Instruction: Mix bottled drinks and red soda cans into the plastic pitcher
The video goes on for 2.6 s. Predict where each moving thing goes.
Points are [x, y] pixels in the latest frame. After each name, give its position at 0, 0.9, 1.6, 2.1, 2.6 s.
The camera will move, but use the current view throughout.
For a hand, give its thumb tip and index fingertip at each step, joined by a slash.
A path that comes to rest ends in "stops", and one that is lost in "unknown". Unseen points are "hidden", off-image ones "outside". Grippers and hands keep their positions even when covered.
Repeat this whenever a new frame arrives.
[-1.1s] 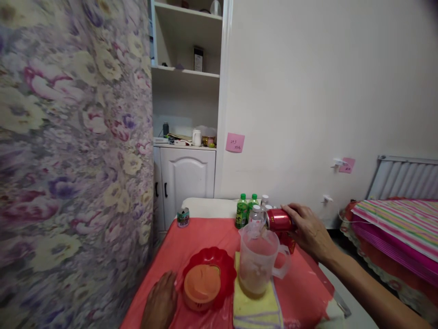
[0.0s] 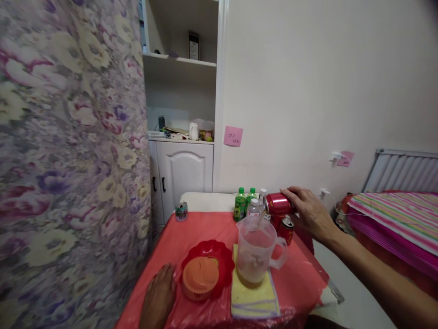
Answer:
red soda can: [279, 204] [280, 201] [274, 206] [272, 209] [266, 215]
right hand: [292, 208]/[281, 192] [293, 203]/[281, 187] [288, 205]/[275, 193] [285, 205]/[272, 194] [276, 212]/[262, 203]

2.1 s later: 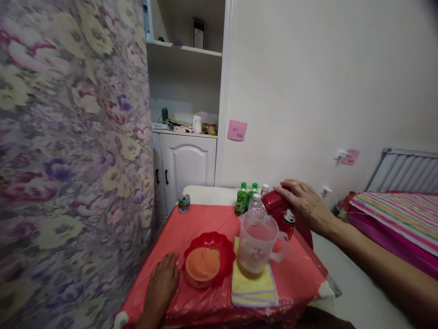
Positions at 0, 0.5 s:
right hand: [288, 199]/[275, 188] [279, 206]/[264, 197]

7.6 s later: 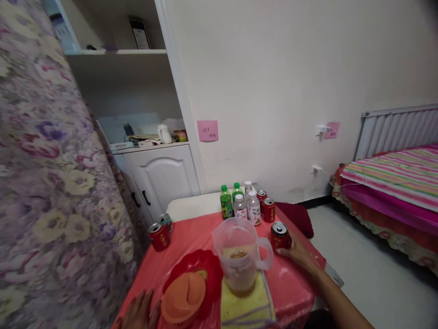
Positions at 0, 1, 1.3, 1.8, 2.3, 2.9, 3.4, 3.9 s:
red soda can with dark top: [281, 239] [280, 231] [280, 232] [271, 223] [264, 223] [262, 222] [260, 219] [257, 214]
right hand: [277, 247]/[277, 228] [275, 242]/[281, 224] [277, 245]/[282, 223] [280, 236]/[273, 213] [278, 232]/[265, 212] [278, 230]/[261, 210] [276, 226]/[260, 207] [271, 220]/[256, 203]

